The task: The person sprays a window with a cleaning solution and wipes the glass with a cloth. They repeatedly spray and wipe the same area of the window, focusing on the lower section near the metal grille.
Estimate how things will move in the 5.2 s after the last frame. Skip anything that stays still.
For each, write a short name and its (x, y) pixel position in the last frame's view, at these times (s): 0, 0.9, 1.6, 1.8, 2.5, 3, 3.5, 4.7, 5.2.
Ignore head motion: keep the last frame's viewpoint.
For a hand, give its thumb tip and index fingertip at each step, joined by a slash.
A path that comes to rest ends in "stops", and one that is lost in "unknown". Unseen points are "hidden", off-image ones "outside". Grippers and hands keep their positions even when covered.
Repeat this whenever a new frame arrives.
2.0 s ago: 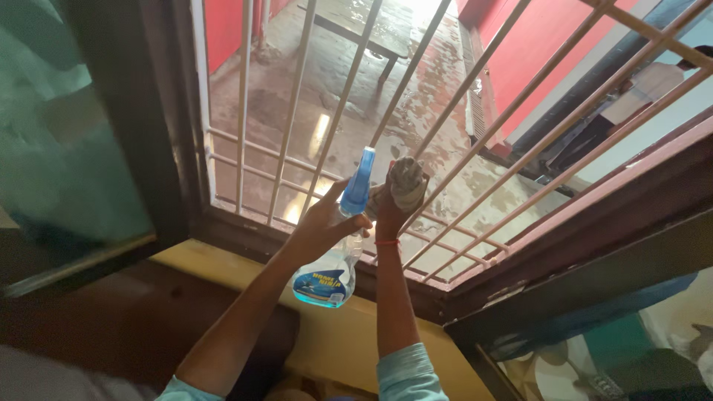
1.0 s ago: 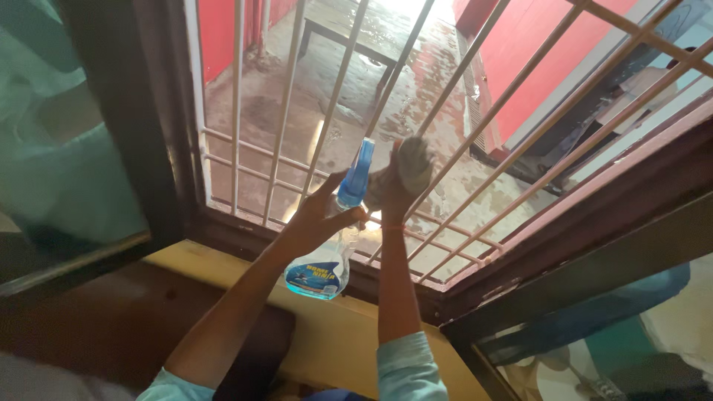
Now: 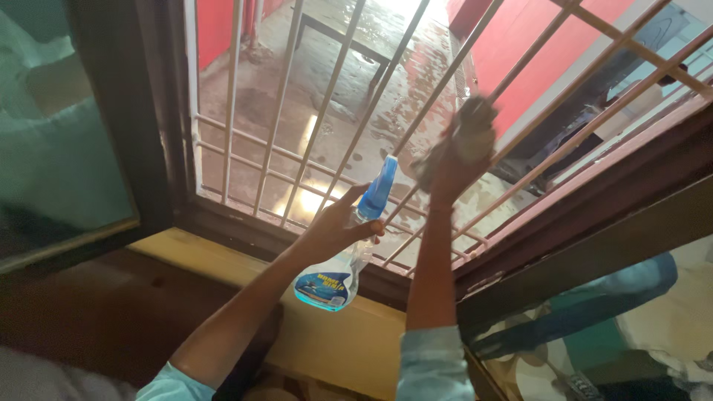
gray-beige patterned cloth: (468, 135) (490, 122) (464, 154) (486, 114) (429, 180) (500, 107) (429, 188) (438, 186) (449, 154)
right hand: (452, 126)/(480, 114) (469, 102)/(505, 97) (448, 141)/(483, 133) (467, 95)/(493, 94) (419, 167)/(435, 161) (489, 95)/(518, 89) (423, 178)/(441, 172) (436, 175)/(453, 171) (450, 149)/(471, 134)

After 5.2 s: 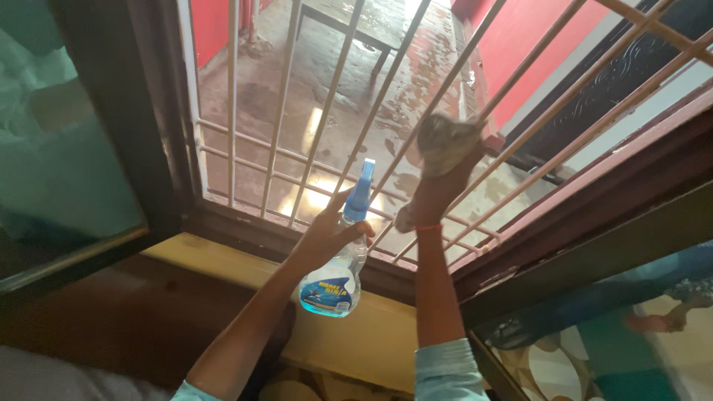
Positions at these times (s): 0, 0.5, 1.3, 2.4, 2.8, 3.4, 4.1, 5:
gray-beige patterned cloth: (446, 146) (411, 176) (427, 172) (428, 168) (445, 155) (424, 174) (480, 117) (466, 109)
right hand: (446, 142)/(467, 124) (424, 160)/(428, 153) (428, 158)/(437, 153) (434, 155)/(452, 146) (454, 134)/(461, 131) (428, 162)/(450, 154) (488, 97)/(508, 87) (470, 94)/(481, 88)

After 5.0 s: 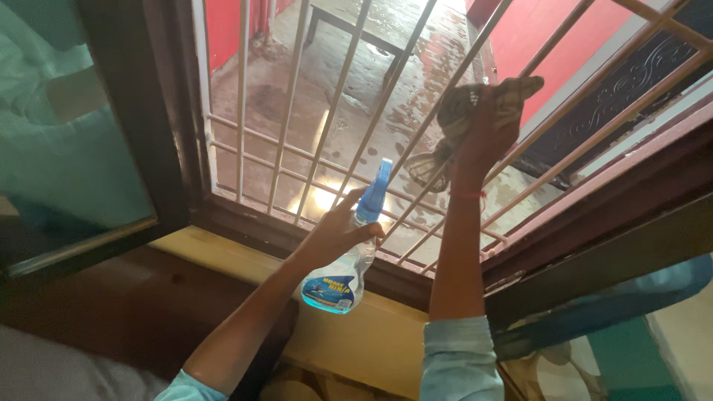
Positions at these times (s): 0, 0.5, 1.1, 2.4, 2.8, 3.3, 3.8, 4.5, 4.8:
clear spray bottle with blue nozzle: (346, 251) (347, 253) (346, 253) (344, 261) (345, 264) (341, 266) (343, 265) (348, 260) (349, 261)
gray-beige patterned cloth: (478, 114) (438, 168) (496, 110) (440, 167) (428, 181) (488, 119) (435, 189) (464, 153) (428, 186)
left hand: (380, 228)/(376, 189) (380, 230)/(375, 192) (379, 231)/(374, 190) (378, 236)/(375, 198) (379, 238)/(379, 202) (374, 241)/(374, 203) (374, 239)/(371, 201) (382, 235)/(383, 200) (383, 237)/(384, 201)
right hand: (482, 98)/(495, 93) (442, 155)/(462, 148) (498, 94)/(513, 86) (448, 151)/(470, 146) (427, 167)/(440, 161) (497, 98)/(516, 91) (437, 179)/(461, 171) (474, 139)/(503, 133) (432, 176)/(453, 169)

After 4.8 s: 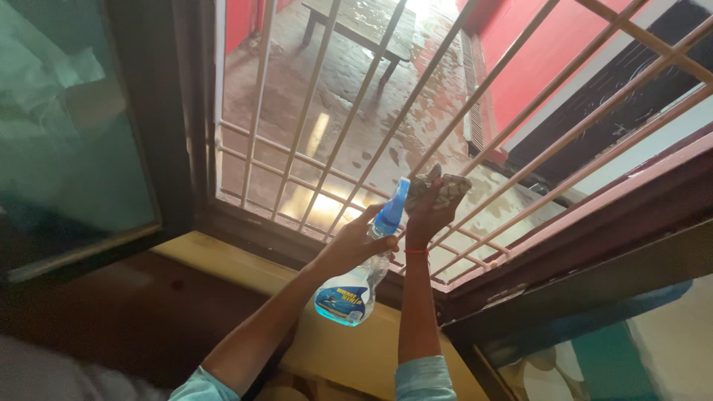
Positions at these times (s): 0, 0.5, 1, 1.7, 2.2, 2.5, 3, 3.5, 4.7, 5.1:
clear spray bottle with blue nozzle: (361, 264) (358, 270) (357, 272) (380, 228) (376, 221) stops
gray-beige patterned cloth: (435, 193) (517, 119) (446, 181) (488, 149) (446, 197) (485, 168) (506, 141) (471, 177) (487, 163) (443, 206)
left hand: (395, 242)/(394, 207) (394, 249)/(389, 211) (391, 247)/(386, 212) (421, 217)/(410, 166) (417, 208)/(401, 163) (423, 218)/(412, 166) (428, 213)/(415, 164) (421, 201)/(407, 161) stops
right hand: (439, 183)/(459, 176) (526, 106)/(539, 98) (453, 166)/(481, 161) (496, 135)/(517, 130) (442, 187)/(457, 182) (492, 151)/(499, 155) (520, 128)/(528, 123) (478, 167)/(507, 161) (506, 149)/(510, 141) (448, 197)/(465, 190)

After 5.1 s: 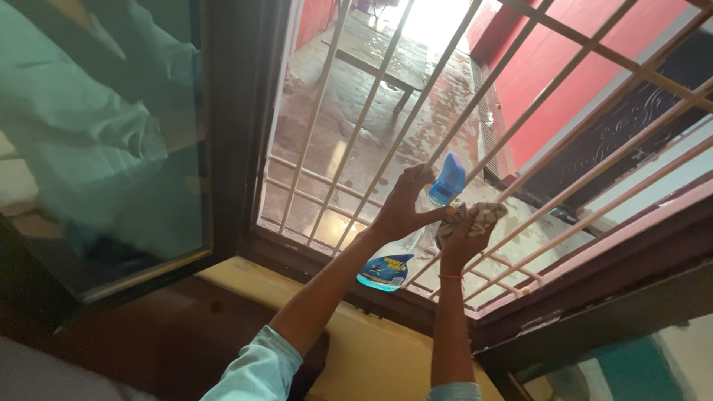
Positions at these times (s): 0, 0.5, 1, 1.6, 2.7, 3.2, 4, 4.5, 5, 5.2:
gray-beige patterned cloth: (469, 219) (538, 162) (494, 199) (538, 156) (492, 197) (519, 169) (477, 213) (506, 178) (476, 208) (542, 147)
right hand: (473, 211)/(490, 204) (556, 149)/(551, 145) (503, 188)/(526, 185) (547, 145)/(558, 143) (497, 186)/(528, 186) (530, 158)/(552, 157) (480, 200)/(508, 197) (517, 166)/(539, 162) (480, 195)/(496, 192) (558, 126)/(564, 127)

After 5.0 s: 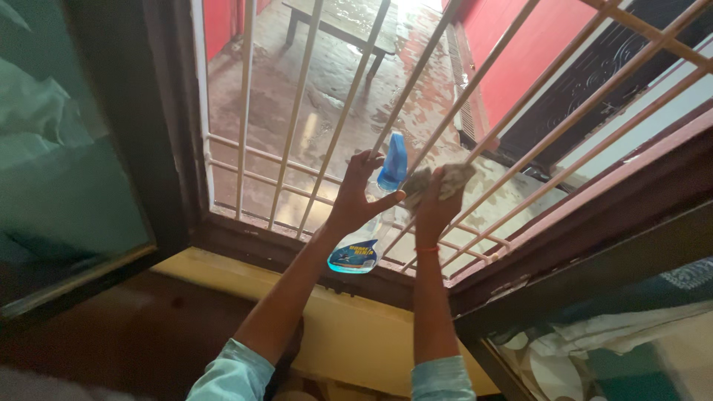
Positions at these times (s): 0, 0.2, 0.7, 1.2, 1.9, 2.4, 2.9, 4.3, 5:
gray-beige patterned cloth: (437, 183) (500, 114) (437, 181) (506, 114) (437, 187) (488, 136) (438, 193) (498, 129) (448, 183)
left hand: (402, 198)/(382, 157) (403, 198)/(385, 159) (402, 199)/(380, 157) (401, 207)/(380, 163) (402, 207)/(387, 170) (404, 207)/(391, 170) stops
right hand: (439, 170)/(457, 164) (515, 91)/(522, 91) (441, 170)/(471, 166) (512, 102)/(512, 97) (441, 178)/(447, 172) (498, 122)/(508, 119) (438, 180)/(455, 174) (509, 110)/(512, 108) (452, 169)/(456, 166)

